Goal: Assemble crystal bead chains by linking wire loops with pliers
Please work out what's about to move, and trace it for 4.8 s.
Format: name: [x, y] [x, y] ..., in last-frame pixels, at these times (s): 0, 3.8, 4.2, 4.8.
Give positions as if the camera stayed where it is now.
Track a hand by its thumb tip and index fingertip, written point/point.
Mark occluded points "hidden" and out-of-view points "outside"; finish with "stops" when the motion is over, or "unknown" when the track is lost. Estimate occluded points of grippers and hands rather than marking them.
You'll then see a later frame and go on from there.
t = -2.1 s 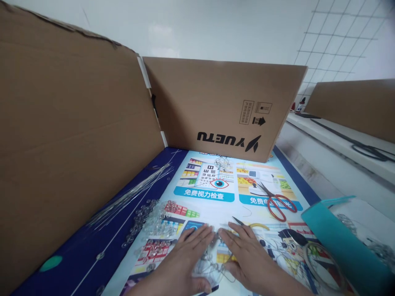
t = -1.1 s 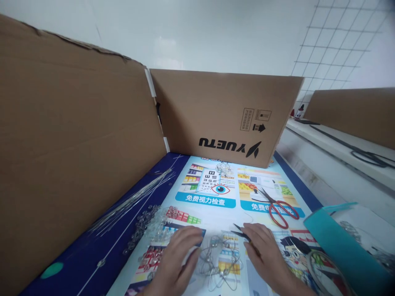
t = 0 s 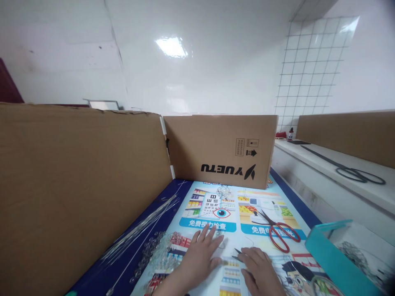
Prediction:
right hand: [247, 270]/[238, 257] [225, 208]/[225, 203] [222, 206]/[222, 201] [235, 291]/[230, 279]

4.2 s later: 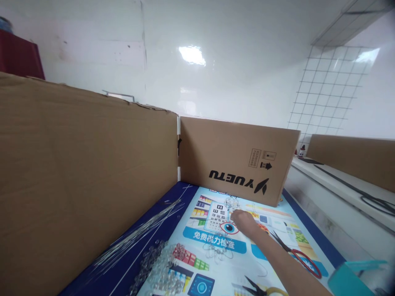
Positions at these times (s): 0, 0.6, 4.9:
yellow-handled pliers: [264, 292] [264, 292] outside
right hand: [232, 222]/[232, 216] outside outside

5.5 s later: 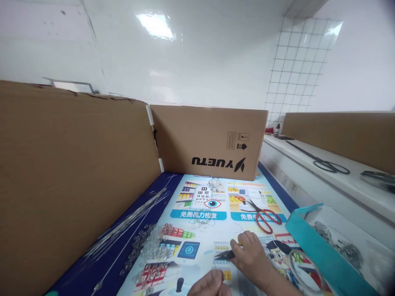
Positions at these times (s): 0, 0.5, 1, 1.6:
yellow-handled pliers: [232, 255] [244, 243] stops
right hand: [232, 252]/[232, 244] [242, 248]/[240, 236] [238, 257]/[231, 255] [227, 274]/[226, 287]

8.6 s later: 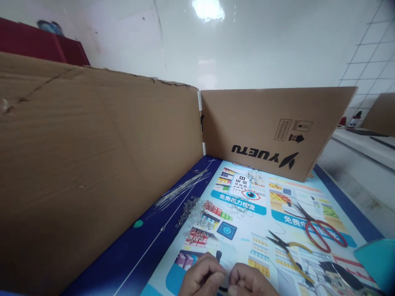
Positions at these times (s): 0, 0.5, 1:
short thin silver wire: [225, 287] [234, 266] [240, 251]
left hand: [222, 273]/[226, 279] [206, 264]/[209, 268] [165, 229]/[170, 226]

